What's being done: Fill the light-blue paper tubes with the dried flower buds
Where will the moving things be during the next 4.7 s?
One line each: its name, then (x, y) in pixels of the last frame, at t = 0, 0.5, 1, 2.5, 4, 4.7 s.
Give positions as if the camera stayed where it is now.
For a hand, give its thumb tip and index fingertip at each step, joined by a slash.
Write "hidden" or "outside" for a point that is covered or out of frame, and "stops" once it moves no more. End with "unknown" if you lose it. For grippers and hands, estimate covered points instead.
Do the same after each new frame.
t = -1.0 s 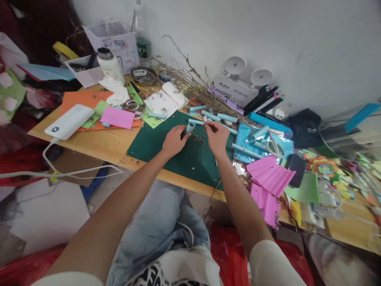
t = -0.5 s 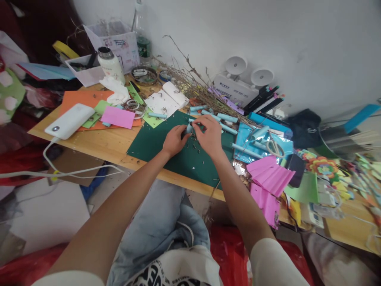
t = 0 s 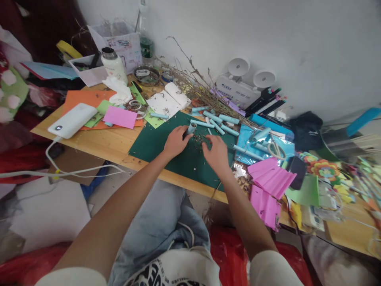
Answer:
wide light-blue paper tube: (192, 128) (179, 122) (177, 122) (192, 126) (195, 130) (196, 130)
small heap of dried flower buds: (198, 140) (192, 135) (196, 139) (198, 140) (201, 126) (200, 126)
left hand: (191, 135)/(190, 131) (182, 125)/(181, 127) (179, 123)/(178, 123) (193, 132)/(192, 130) (196, 135)/(196, 131) (196, 135)/(195, 131)
right hand: (205, 142)/(204, 137) (193, 135)/(204, 126) (201, 136)/(191, 132) (194, 143)/(196, 136) (204, 128)/(199, 128) (205, 131)/(195, 128)

